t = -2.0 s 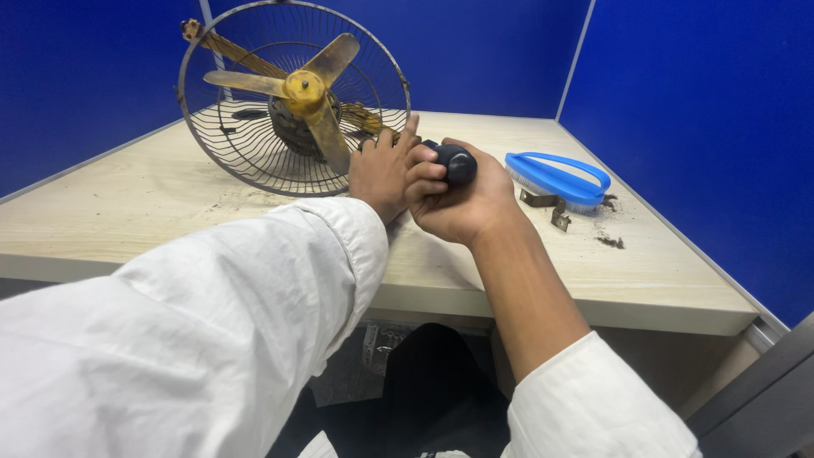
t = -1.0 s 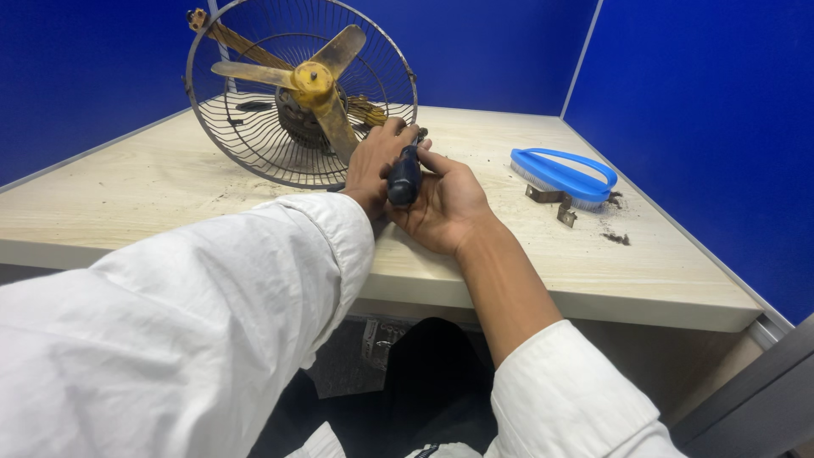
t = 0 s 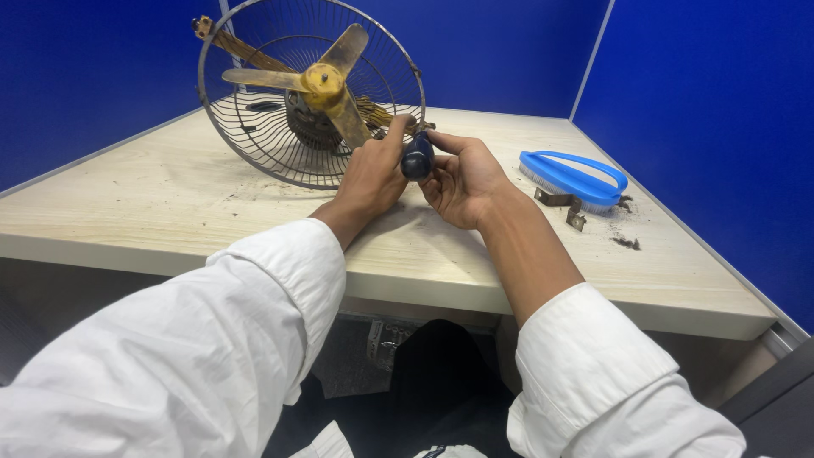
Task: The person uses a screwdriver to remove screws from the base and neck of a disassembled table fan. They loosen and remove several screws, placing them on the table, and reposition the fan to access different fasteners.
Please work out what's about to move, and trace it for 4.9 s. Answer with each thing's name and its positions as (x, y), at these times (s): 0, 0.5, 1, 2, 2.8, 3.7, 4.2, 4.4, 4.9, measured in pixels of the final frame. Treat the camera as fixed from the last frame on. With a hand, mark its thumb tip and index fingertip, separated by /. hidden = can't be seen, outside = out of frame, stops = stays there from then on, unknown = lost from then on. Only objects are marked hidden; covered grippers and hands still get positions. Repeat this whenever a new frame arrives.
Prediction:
black-handled screwdriver: (417, 155) (415, 158) (402, 152) (418, 153) (435, 166) (448, 157) (465, 164) (467, 168) (456, 170)
left hand: (416, 156)/(408, 124) (397, 129)/(408, 111) (377, 120)/(418, 130) (384, 115)/(407, 133) (433, 162)/(421, 129) (436, 193)/(414, 134) (427, 212)/(384, 180) (400, 162)/(398, 141) (423, 124)/(425, 118)
right hand: (431, 129)/(419, 157) (427, 131)/(417, 159) (420, 126)/(401, 162) (422, 121)/(393, 142) (450, 142)/(420, 152) (458, 137)/(428, 148) (464, 142)/(452, 149) (469, 150)/(446, 153) (458, 146)/(439, 159)

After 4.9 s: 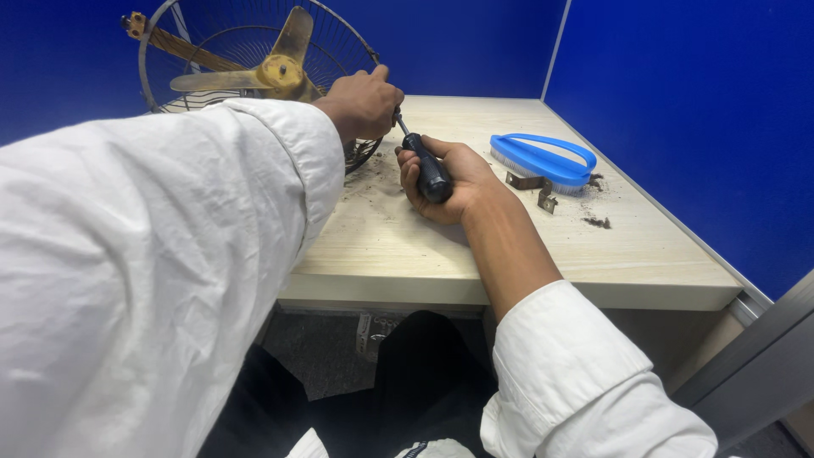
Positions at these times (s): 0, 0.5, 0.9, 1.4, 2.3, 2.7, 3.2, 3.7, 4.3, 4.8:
black-handled screwdriver: (421, 159) (429, 161) (423, 169) (408, 177) (393, 178) (399, 167) (404, 171) (398, 167) (393, 166) (381, 175)
left hand: (388, 115)/(390, 109) (386, 127)/(387, 110) (397, 150)/(391, 124) (387, 143)/(393, 122) (386, 136)/(388, 122) (399, 139)/(392, 120) (386, 150)/(388, 118) (385, 156)/(387, 117) (388, 132)/(392, 117) (387, 144)/(390, 117)
right hand: (421, 135)/(403, 149) (429, 140)/(407, 149) (423, 152)/(407, 149) (409, 146)/(394, 161) (394, 143)/(377, 160) (404, 137)/(382, 128) (409, 159)/(382, 148) (395, 134)/(387, 151) (407, 147)/(378, 151) (391, 132)/(362, 161)

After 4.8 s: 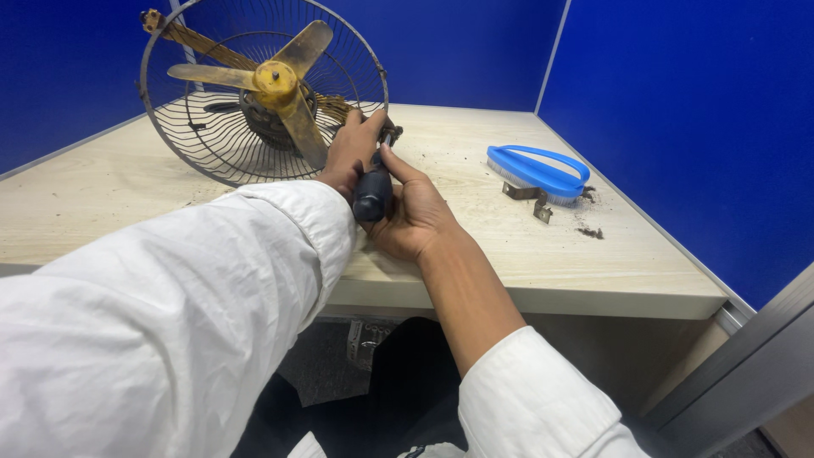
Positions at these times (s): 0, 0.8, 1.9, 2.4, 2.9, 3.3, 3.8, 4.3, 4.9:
black-handled screwdriver: (375, 183) (392, 184) (402, 189) (437, 167) (406, 161) (395, 168) (412, 170) (392, 173) (422, 163)
right hand: (386, 142)/(357, 169) (408, 160)/(383, 163) (397, 166)/(391, 189) (471, 147)/(438, 166) (422, 135)/(404, 165) (374, 185)/(403, 172) (424, 143)/(404, 151) (370, 191)/(394, 216) (441, 157)/(416, 167)

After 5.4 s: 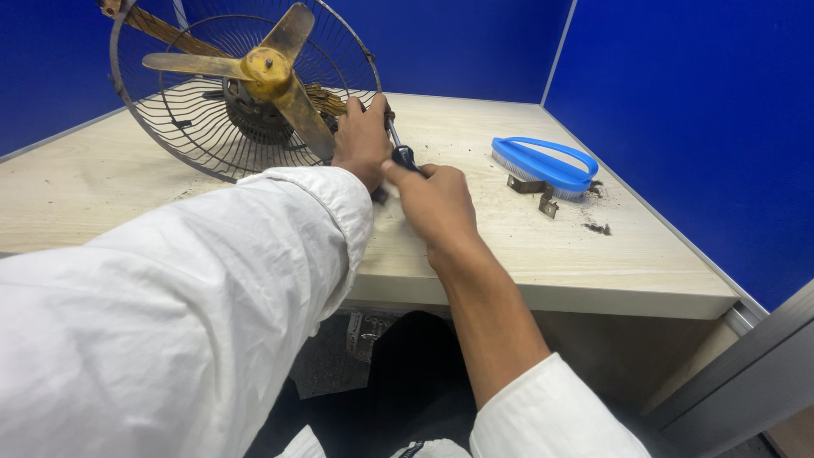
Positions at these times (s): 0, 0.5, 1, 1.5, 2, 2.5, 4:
black-handled screwdriver: (402, 155) (411, 163) (405, 168) (417, 156) (419, 158) (412, 174) (401, 174)
left hand: (380, 137)/(382, 110) (384, 145)/(384, 113) (395, 146)/(382, 111) (382, 144)/(382, 115) (380, 138)/(383, 110) stops
right hand: (389, 169)/(394, 186) (424, 150)/(397, 156) (410, 149)/(400, 183) (428, 137)/(405, 150) (442, 141)/(405, 162) (426, 166)/(402, 171) (404, 169)/(396, 191)

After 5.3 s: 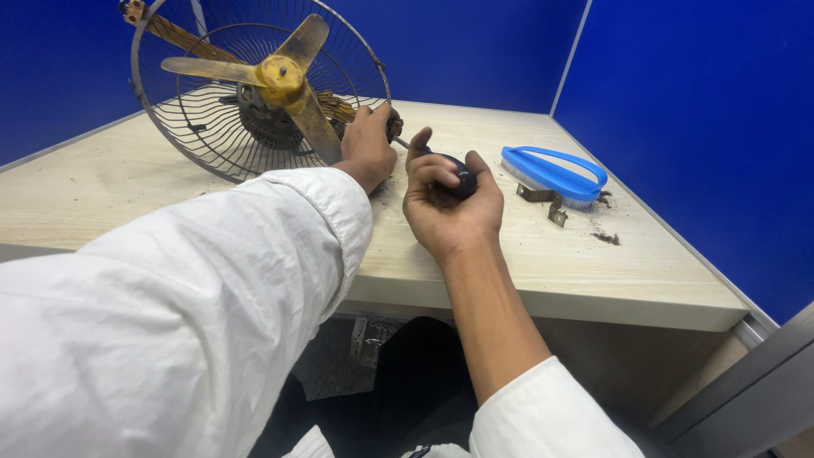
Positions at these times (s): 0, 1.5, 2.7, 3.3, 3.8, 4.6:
black-handled screwdriver: (443, 169) (412, 169) (427, 178) (403, 172) (419, 198) (422, 189)
left hand: (386, 150)/(393, 122) (382, 152)/(391, 121) (385, 151)/(393, 121) (385, 151)/(393, 122) (401, 159)/(391, 123) (385, 157)/(392, 123)
right hand: (468, 152)/(435, 148) (410, 178)/(412, 205) (451, 145)/(410, 168) (407, 182)/(424, 191) (438, 188)/(406, 172) (455, 182)/(414, 195)

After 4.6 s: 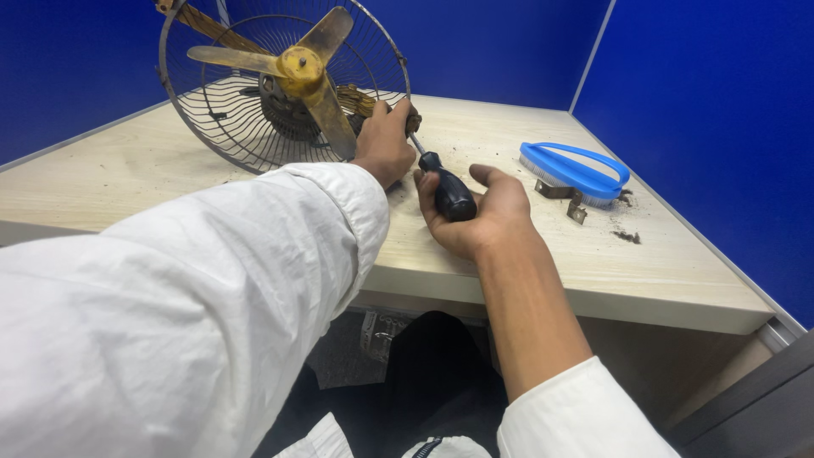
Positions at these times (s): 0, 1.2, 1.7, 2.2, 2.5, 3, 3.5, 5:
black-handled screwdriver: (441, 182) (441, 181) (423, 167) (425, 179) (421, 173) (433, 189) (429, 171) (452, 170)
left hand: (404, 149)/(411, 115) (431, 145)/(410, 118) (406, 150)/(411, 116) (408, 148)/(412, 115) (403, 150)/(413, 115) (401, 139)/(412, 115) (405, 139)/(414, 114) (400, 142)/(414, 113)
right hand: (476, 175)/(432, 188) (448, 167)/(425, 143) (416, 175)/(443, 179) (424, 168)/(415, 170) (399, 172)/(440, 172) (442, 181)/(449, 175) (446, 160)/(431, 208) (449, 173)/(462, 166)

